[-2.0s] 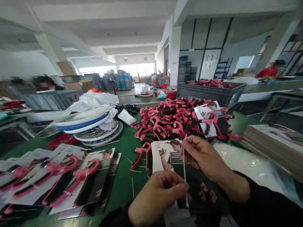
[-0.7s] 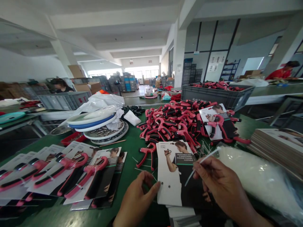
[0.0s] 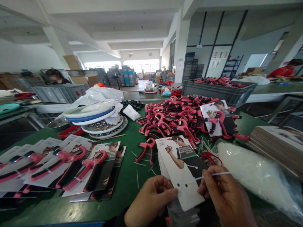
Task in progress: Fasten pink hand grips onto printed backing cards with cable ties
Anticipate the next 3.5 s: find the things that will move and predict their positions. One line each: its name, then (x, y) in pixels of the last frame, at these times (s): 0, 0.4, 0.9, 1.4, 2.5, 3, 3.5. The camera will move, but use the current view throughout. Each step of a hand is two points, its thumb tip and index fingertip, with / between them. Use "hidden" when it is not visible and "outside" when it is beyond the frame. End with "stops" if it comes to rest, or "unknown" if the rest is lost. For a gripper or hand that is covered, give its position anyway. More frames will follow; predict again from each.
printed backing card: (182, 170) (187, 169) (197, 165) (199, 163) hidden hidden (209, 172)
white cable tie: (212, 175) (216, 178) (218, 177) (196, 175) (208, 185) (209, 183) (212, 187)
white cable tie: (191, 166) (199, 164) (208, 163) (210, 164) hidden hidden (224, 176)
left hand: (181, 188)/(172, 193) (190, 190)/(183, 191) (208, 181)/(199, 179) (189, 175)/(185, 172) (208, 183)/(204, 188) (209, 184)/(204, 186) (201, 170)/(199, 173)
right hand: (204, 174)/(206, 176) (207, 177)/(208, 181) (211, 172)/(212, 183) (210, 181)/(208, 183) unknown

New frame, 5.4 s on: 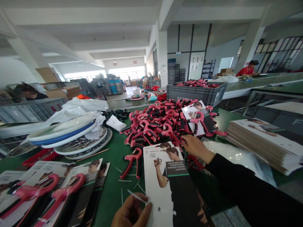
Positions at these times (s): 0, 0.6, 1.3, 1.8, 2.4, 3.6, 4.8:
white cable tie: hidden (141, 204) (158, 210) (173, 215) stops
white cable tie: hidden hidden hidden hidden (166, 171) (164, 173) (171, 194)
pink and black hand grip: (176, 139) (181, 129) (167, 184) (165, 189) (167, 191) (168, 189) (168, 196)
right hand: (181, 143)/(181, 139) (185, 130)/(185, 131) (174, 178)/(167, 177) (168, 187)/(169, 192) (163, 174)/(168, 184) (166, 174)/(172, 179) (184, 199)/(185, 208)

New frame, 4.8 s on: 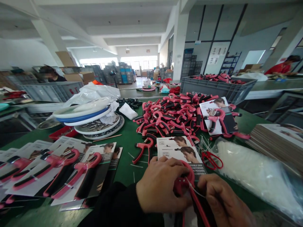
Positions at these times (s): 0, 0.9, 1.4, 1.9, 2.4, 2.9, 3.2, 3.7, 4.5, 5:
white cable tie: (190, 208) (190, 208) (190, 208) (169, 217) (175, 214) (182, 206) (183, 203) (184, 203) (187, 201) (188, 204)
white cable tie: (194, 189) (188, 182) (182, 177) (188, 186) (187, 188) stops
pink and black hand grip: (187, 189) (186, 194) (184, 189) (184, 187) (180, 184) stops
left hand: (192, 202)/(192, 176) (182, 178)/(187, 180) (179, 179)/(183, 171) (165, 226)/(172, 220) outside/(172, 212) (173, 212)/(180, 203) (174, 213)/(180, 204) (173, 209)/(179, 202) (185, 208)/(189, 206) (185, 210)/(192, 211)
right hand: (210, 197)/(209, 206) (196, 182)/(197, 192) (189, 199)/(186, 206) (216, 205)/(204, 210) (201, 213)/(198, 217) (190, 204)/(181, 205) (192, 204)/(183, 205) (194, 204)/(184, 203) (192, 205)/(188, 207) (196, 204)/(191, 210)

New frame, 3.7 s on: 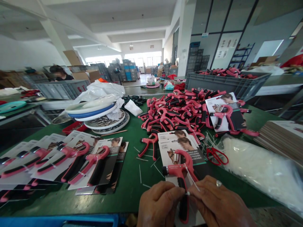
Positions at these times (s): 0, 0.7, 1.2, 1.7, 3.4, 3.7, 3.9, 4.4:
printed backing card: (184, 173) (184, 173) (184, 173) (184, 173) (194, 175) (197, 178) stops
white cable tie: (187, 194) (191, 192) (192, 195) (193, 198) (177, 180) (176, 180) (176, 180) (177, 182)
pink and black hand grip: (184, 175) (184, 175) (184, 175) (184, 175) (187, 171) (188, 172) (190, 173) (191, 173)
left hand: (177, 197)/(183, 192) (189, 196)/(193, 194) (189, 198)/(195, 199) (190, 219)/(190, 191) (172, 181)/(177, 173) (172, 183)/(178, 171) (175, 183)/(181, 180) (177, 186)/(179, 179)
right hand: (198, 194)/(188, 193) (196, 194)/(192, 197) (200, 193)/(195, 198) (210, 199)/(204, 202) (191, 196)/(188, 204) (191, 205)/(185, 210) (192, 208)/(182, 207) (193, 204)/(188, 212)

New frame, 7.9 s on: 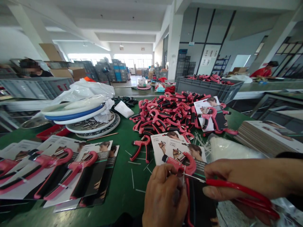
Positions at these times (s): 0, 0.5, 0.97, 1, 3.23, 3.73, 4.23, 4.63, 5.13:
printed backing card: (188, 180) (183, 179) (185, 180) (185, 180) (175, 182) (73, 171) (92, 162) stops
pink and black hand grip: (181, 172) (178, 172) (180, 172) (180, 172) (175, 174) (68, 168) (78, 163) stops
red scissors: (227, 188) (217, 184) hidden hidden hidden (217, 156) (203, 142) hidden hidden
left hand: (179, 188)/(182, 189) (176, 189)/(181, 189) (177, 187)/(182, 190) (178, 187)/(182, 191) (162, 180)/(161, 171) (54, 180)/(47, 181) (147, 164)/(147, 156) (151, 156)/(150, 150) (141, 151)/(138, 148)
right hand: (205, 193)/(210, 200) (193, 188)/(214, 199) unknown

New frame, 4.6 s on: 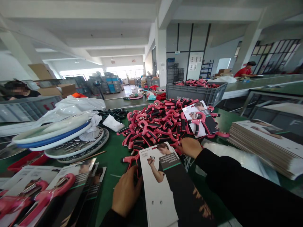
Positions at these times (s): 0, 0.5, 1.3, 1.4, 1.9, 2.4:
pink and black hand grip: (133, 163) (131, 164) (123, 189) stops
printed backing card: (168, 183) (168, 183) (168, 183) (166, 181) (168, 195) (169, 209)
white cable tie: hidden hidden (185, 164) (184, 168) (197, 169) (195, 204)
left hand: (140, 177)/(139, 168) (130, 171)/(126, 167) (153, 174)/(148, 176) (149, 171)/(145, 176) (150, 178)/(149, 171) (157, 197)/(143, 172)
right hand: (180, 146)/(181, 143) (178, 136)/(179, 135) (190, 155)/(194, 157) (190, 160)/(193, 163) (192, 163)/(194, 167) (220, 211)/(213, 206)

